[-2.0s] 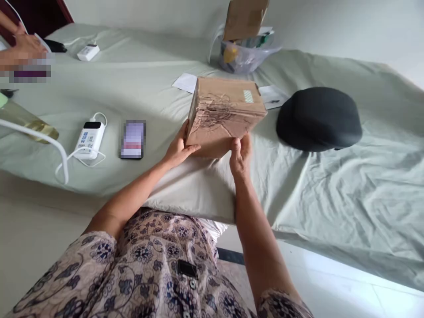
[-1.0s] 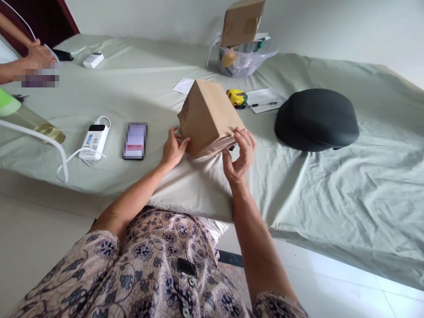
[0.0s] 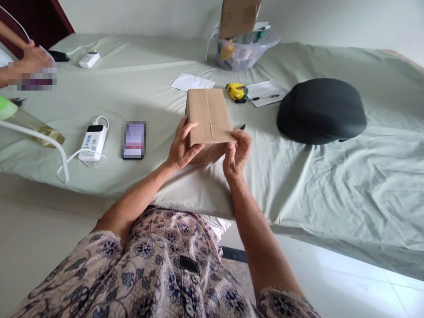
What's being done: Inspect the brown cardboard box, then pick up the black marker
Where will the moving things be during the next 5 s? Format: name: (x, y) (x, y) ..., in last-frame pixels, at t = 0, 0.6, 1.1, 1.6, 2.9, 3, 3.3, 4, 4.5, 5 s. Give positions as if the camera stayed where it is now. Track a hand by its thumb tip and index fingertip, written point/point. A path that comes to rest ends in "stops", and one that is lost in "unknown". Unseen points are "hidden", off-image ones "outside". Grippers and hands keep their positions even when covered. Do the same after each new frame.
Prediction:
brown cardboard box: (209, 124) (193, 115) (210, 116) (206, 120) (207, 119) stops
black marker: (241, 128) (241, 128) (241, 128) (241, 128) (246, 131) (251, 134) stops
left hand: (202, 147)/(196, 123) (178, 131)/(175, 112) (183, 131)/(183, 122) (192, 138)/(175, 119) (188, 138)/(186, 124) (188, 137)/(186, 124) (183, 136)/(186, 125) (182, 131)/(185, 124) (191, 144)/(176, 126) (193, 144)/(172, 122)
right hand: (230, 145)/(228, 132) (208, 148)/(212, 132) (230, 141)/(231, 124) (208, 148)/(224, 124) (231, 144)/(238, 136) (234, 143)/(243, 136) (243, 135)/(247, 124) (230, 138)/(230, 133) (215, 145)/(227, 137) (208, 145)/(239, 125)

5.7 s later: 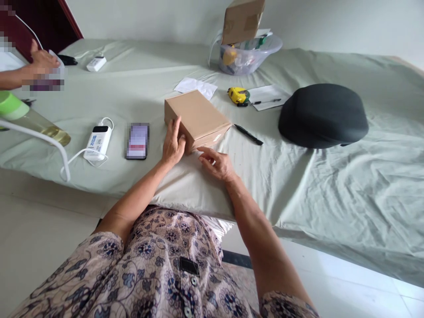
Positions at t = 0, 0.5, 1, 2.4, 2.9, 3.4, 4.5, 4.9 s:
brown cardboard box: (197, 120) (202, 120) (213, 125) (207, 117) (214, 122) (214, 118) (211, 133) (213, 132)
left hand: (184, 136)/(178, 117) (199, 147)/(195, 129) (202, 149)/(204, 136) (171, 129)/(175, 117) (172, 126)/(180, 127) (171, 128)/(177, 129) (184, 140)/(180, 116) (204, 150)/(202, 142)
right hand: (200, 158)/(197, 152) (213, 148)/(226, 133) (220, 143)/(221, 139) (227, 145)/(227, 127) (244, 139)/(251, 123) (241, 136)/(235, 139) (229, 144)/(240, 130) (210, 145)/(212, 143)

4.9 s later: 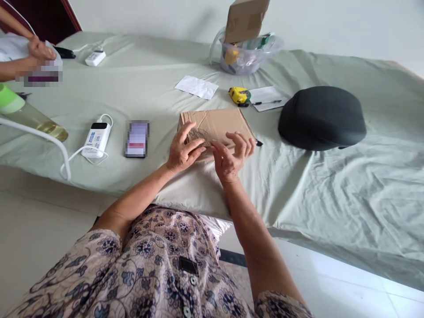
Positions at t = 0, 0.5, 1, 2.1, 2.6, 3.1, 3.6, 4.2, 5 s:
brown cardboard box: (215, 132) (211, 128) (201, 124) (207, 122) (207, 120) (208, 119) (208, 118) (231, 115) (224, 117)
left hand: (205, 149)/(203, 141) (190, 134)/(192, 133) (207, 152)/(203, 131) (193, 140)/(195, 126) (190, 149)/(185, 141) (199, 150)/(186, 137) (195, 144)/(185, 138) (188, 139)/(192, 135) (193, 144)/(190, 138)
right hand: (211, 145)/(213, 142) (243, 138)/(237, 137) (211, 151)/(210, 147) (232, 139)/(231, 143) (222, 148)/(223, 149) (205, 149)/(222, 148) (213, 146)/(222, 147) (257, 150)/(257, 143) (237, 141)/(237, 140)

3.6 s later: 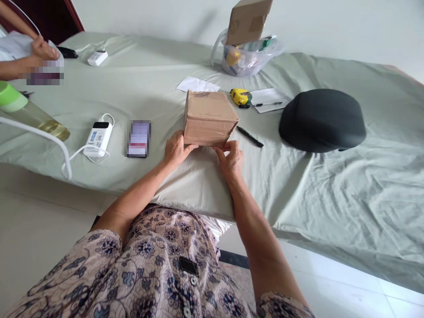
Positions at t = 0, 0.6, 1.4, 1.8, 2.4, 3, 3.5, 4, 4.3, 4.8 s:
brown cardboard box: (209, 119) (233, 116) (226, 118) (223, 115) (218, 114) (216, 108) (218, 109) (209, 124) (210, 123) (216, 124)
left hand: (197, 145)/(186, 138) (190, 140)/(194, 136) (195, 145)/(191, 139) (190, 151)/(188, 146) (201, 150)/(189, 142) (196, 140)/(185, 142) (186, 134)/(184, 140) (185, 133)/(172, 112) (189, 137)/(183, 116) (209, 158)/(195, 128)
right hand: (214, 147)/(223, 148) (258, 151)/(259, 144) (239, 142)/(239, 141) (219, 151)/(225, 145) (204, 149)/(227, 139) (220, 145)/(225, 138) (221, 146)/(225, 141) (197, 163)/(196, 159) (200, 160)/(196, 154) (247, 139)/(264, 124)

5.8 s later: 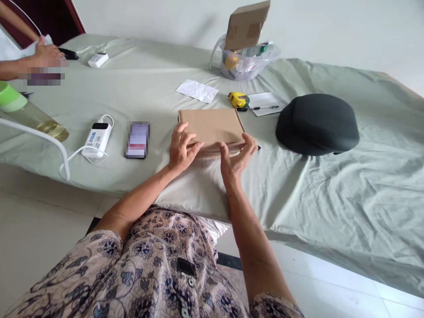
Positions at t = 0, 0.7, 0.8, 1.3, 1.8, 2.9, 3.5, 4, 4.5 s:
brown cardboard box: (211, 131) (206, 125) (205, 125) (212, 123) (212, 123) (202, 123) (207, 125) (211, 125) (210, 128)
left hand: (202, 143)/(195, 139) (185, 140)/(178, 132) (182, 144)/(176, 138) (191, 145)/(180, 138) (194, 143)/(179, 138) (176, 138)/(168, 121) (201, 144)/(197, 127) (206, 150)/(206, 137) (199, 144)/(198, 132)
right hand: (220, 144)/(241, 134) (227, 144)/(230, 143) (223, 148)/(227, 147) (211, 150)/(230, 143) (214, 147)/(231, 138) (204, 158)/(207, 160) (227, 146)/(228, 141) (212, 147)/(213, 146) (237, 141)/(235, 136)

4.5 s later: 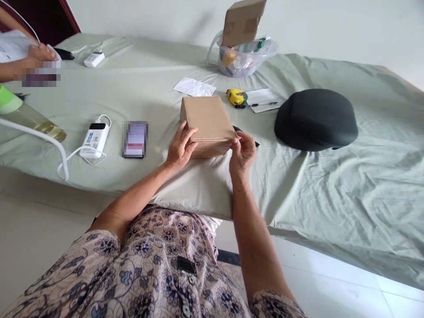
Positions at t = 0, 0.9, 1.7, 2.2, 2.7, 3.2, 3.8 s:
black marker: (246, 136) (246, 136) (246, 136) (246, 136) (239, 143) (249, 127) (200, 150)
left hand: (197, 143)/(196, 130) (185, 137)/(187, 120) (187, 138)/(188, 123) (189, 141)/(188, 123) (188, 141)/(188, 123) (187, 139)/(188, 123) (191, 140)/(191, 123)
right hand: (235, 138)/(233, 134) (212, 151)/(217, 137) (221, 142)/(220, 138) (232, 146)/(249, 135) (244, 148)/(246, 146) (253, 141)/(254, 131) (199, 160)/(195, 152)

